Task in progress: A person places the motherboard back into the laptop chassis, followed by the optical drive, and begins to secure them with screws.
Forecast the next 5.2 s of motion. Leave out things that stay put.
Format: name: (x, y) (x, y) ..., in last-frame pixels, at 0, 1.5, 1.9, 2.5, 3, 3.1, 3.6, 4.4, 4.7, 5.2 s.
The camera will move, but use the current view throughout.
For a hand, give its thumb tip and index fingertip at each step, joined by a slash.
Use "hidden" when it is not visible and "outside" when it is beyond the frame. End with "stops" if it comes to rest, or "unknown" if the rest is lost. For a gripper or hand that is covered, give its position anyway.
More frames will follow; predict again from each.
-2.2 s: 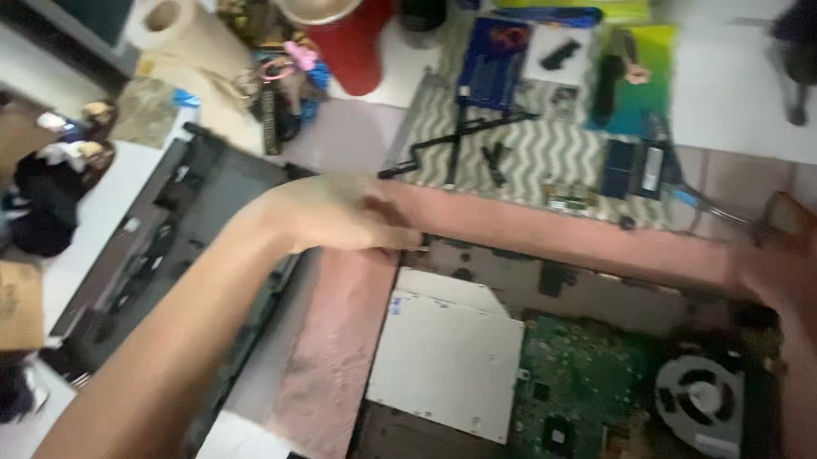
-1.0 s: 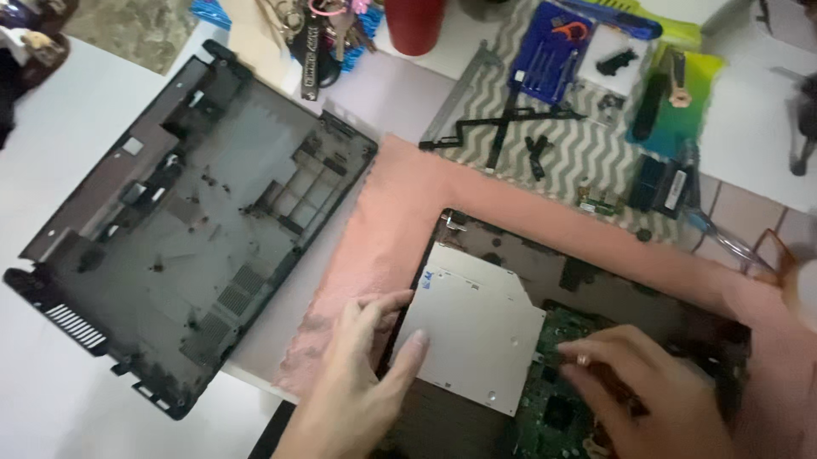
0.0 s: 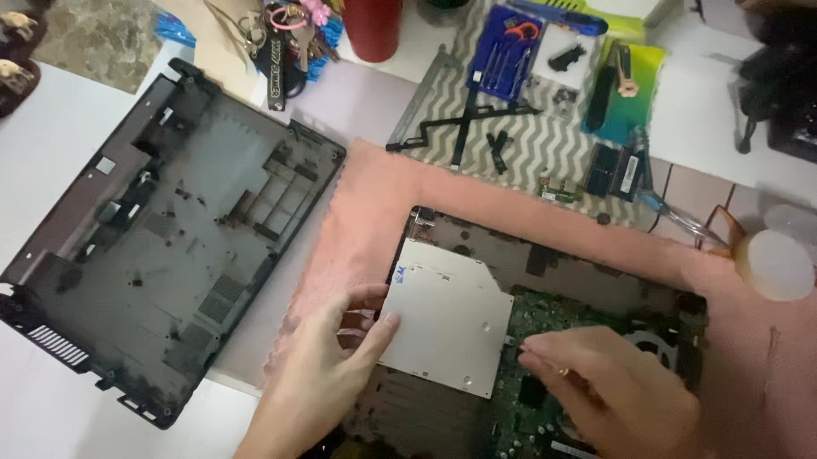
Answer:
small precision screwdriver: (546, 362) (552, 336) (532, 328) (552, 317) (519, 325) (518, 328) (517, 338) (514, 328) (542, 313) (551, 305)
left hand: (393, 317)/(393, 304) (412, 307)/(409, 299) (410, 309)/(397, 293) (449, 404)/(478, 285) (433, 390)/(484, 270) (431, 394)/(482, 268) (427, 398)/(485, 272) (427, 404)/(494, 262) (422, 396)/(497, 259) (425, 393)/(501, 261)
right hand: (534, 369)/(526, 337) (568, 344)/(558, 290) (523, 349)/(527, 333) (515, 350)/(515, 342) (524, 349)/(513, 334) (527, 348)/(513, 335) (532, 344)/(519, 343) (527, 345)/(511, 341) (529, 350)/(506, 344) (528, 342)/(522, 343)

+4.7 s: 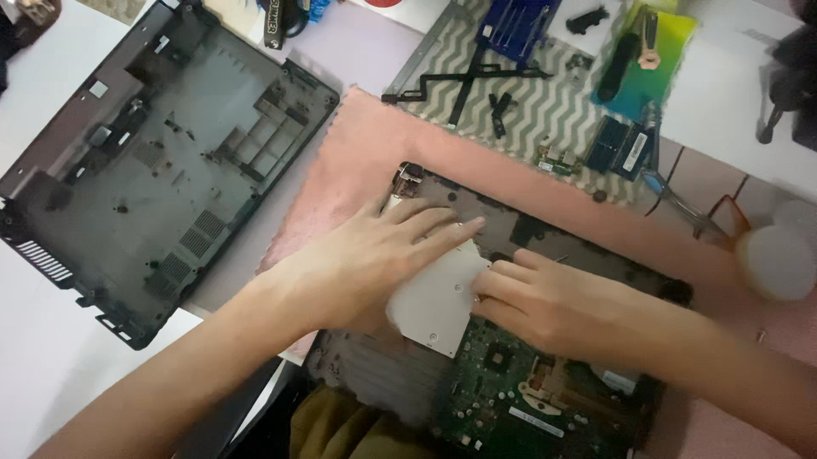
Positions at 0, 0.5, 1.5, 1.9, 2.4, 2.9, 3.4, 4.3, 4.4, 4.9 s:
silver optical drive: (430, 283) (430, 283) (430, 283) (430, 283) (429, 282) (303, 211) (288, 168) (272, 172) stops
small precision screwdriver: (517, 280) (526, 273) (541, 255) (515, 291) (520, 300) (583, 196) (577, 167) (725, 215) (711, 231) (674, 258)
long metal hinge bracket: (420, 48) (420, 48) (420, 48) (420, 48) (420, 48) (420, 48) (420, 48) (438, 29) (432, 36) (433, 42)
left hand: (388, 348)/(477, 220) (391, 346)/(480, 221) (397, 349)/(486, 224) (399, 345)/(482, 224) (395, 347)/(480, 226) (302, 288)/(327, 130) (300, 232)/(297, 100) (416, 57)/(405, 50) (415, 58)/(406, 51) (427, 40)/(393, 22)
right hand: (498, 315)/(477, 308) (498, 306)/(492, 308) (539, 296)/(529, 278) (515, 319)/(499, 296) (513, 321)/(505, 313) (564, 230)/(565, 223) (561, 175)/(561, 160) (725, 234)/(710, 205) (709, 247)/(701, 214) (657, 272)/(659, 259)

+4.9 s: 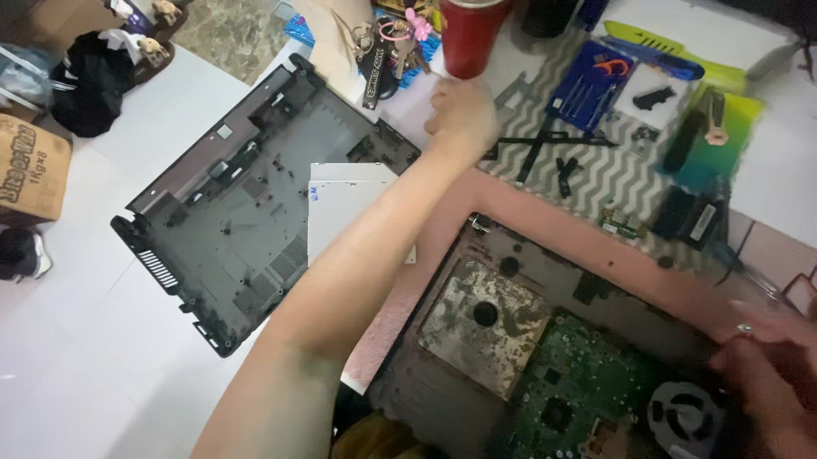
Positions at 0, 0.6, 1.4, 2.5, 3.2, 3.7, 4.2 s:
small precision screwdriver: (744, 330) (695, 338) (539, 314) (508, 262) (502, 253) (506, 245) (511, 244)
long metal hinge bracket: (500, 107) (444, 227) (434, 288) (452, 274) (446, 281) (447, 270) (448, 271)
left hand: (496, 106)/(466, 90) (451, 223)/(459, 213) (433, 295)/(419, 304) (442, 296)/(442, 280) (433, 334)/(423, 280) (416, 334)/(415, 283) (399, 316)/(419, 298)
right hand: (725, 343)/(727, 329) (682, 339)/(675, 301) (552, 335)/(522, 307) (487, 261)/(493, 251) (483, 260)/(490, 256) (490, 256)/(496, 245) (489, 254)/(496, 249)

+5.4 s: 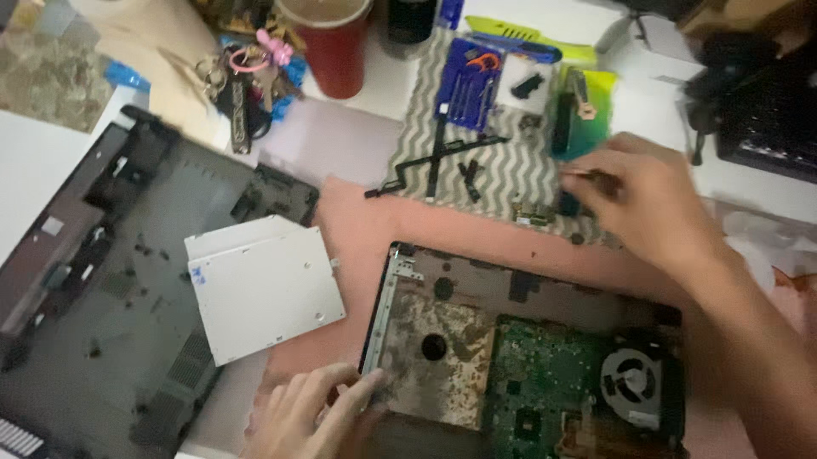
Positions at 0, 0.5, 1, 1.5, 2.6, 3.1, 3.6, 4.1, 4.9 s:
small precision screwdriver: (585, 176) (491, 169) (501, 265) (465, 366) outside (357, 419) (371, 404) (379, 396) (379, 395)
left hand: (381, 409)/(384, 365) (405, 407)/(406, 376) (413, 345)/(419, 311) (412, 391)/(412, 382) (356, 433)/(367, 427) (344, 428)/(357, 408) (345, 429)/(353, 407) (345, 434)/(342, 407) (341, 436)/(341, 413)
right hand: (566, 183)/(564, 174) (482, 174)/(484, 176) (464, 267)/(455, 276) (428, 367)/(427, 392) outside/(385, 448) (343, 433)/(346, 432) (358, 407)/(356, 414) (367, 394)/(369, 405) (373, 396)/(366, 399)

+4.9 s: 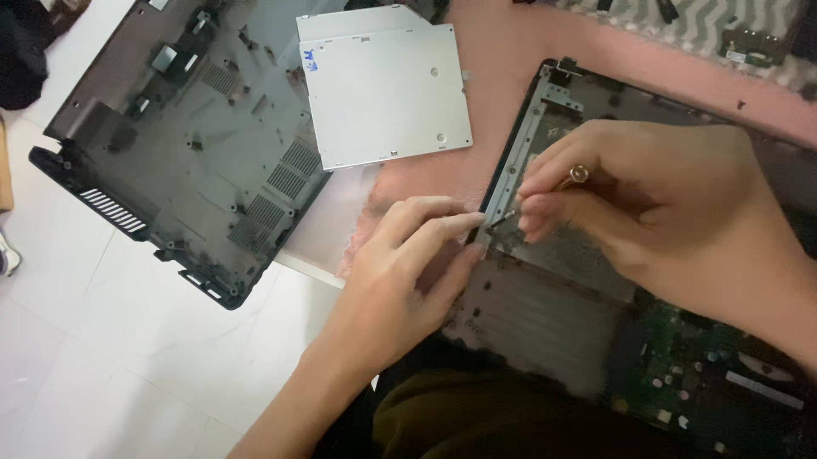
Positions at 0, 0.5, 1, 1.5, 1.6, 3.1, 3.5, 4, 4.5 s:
small precision screwdriver: (546, 194) (547, 194) (544, 198) (539, 199) (539, 198) (537, 199) (539, 187) (525, 208) hidden
left hand: (477, 248)/(482, 221) (476, 249)/(480, 222) (474, 248)/(478, 223) (476, 251)/(474, 242) (484, 259)/(481, 244) (486, 260)/(481, 230) (480, 258)/(482, 231) (477, 255)/(485, 237) (461, 249)/(473, 224)
right hand: (537, 193)/(525, 198) (535, 196)/(525, 198) (539, 202)/(522, 198) (532, 203)/(519, 200) (534, 200)/(520, 196) (522, 198)/(513, 200) (536, 185)/(522, 184) (499, 239)/(552, 219) (546, 191)/(575, 230)

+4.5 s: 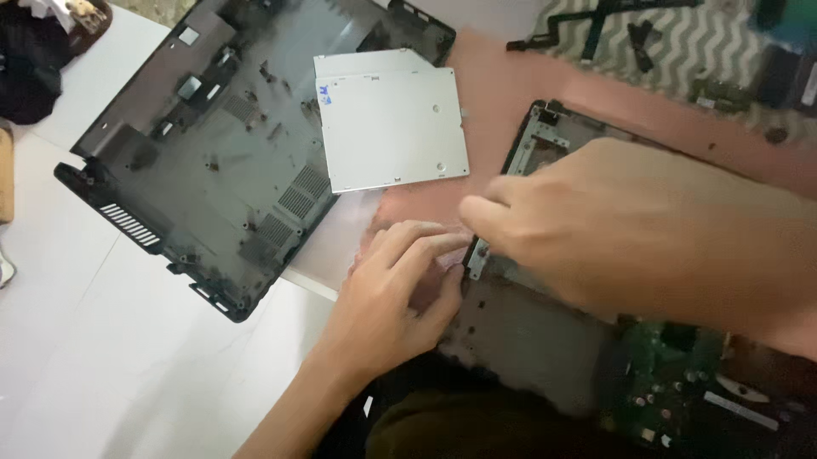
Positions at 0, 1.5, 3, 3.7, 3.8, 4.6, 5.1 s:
small precision screwdriver: hidden (683, 34) (666, 128) (582, 142) (574, 127) (573, 178) (567, 196)
left hand: (454, 266)/(465, 243) (527, 213)/(551, 185) (613, 163)/(613, 134) (515, 162)/(527, 155) (512, 166)/(524, 154) (501, 174)/(510, 174) (507, 179)/(514, 175)
right hand: (531, 215)/(557, 250) (661, 46)/(660, 27) (617, 152)/(595, 179) (529, 172)/(507, 198) (522, 170)/(503, 195) (607, 202)/(567, 159) (624, 255)/(575, 190)

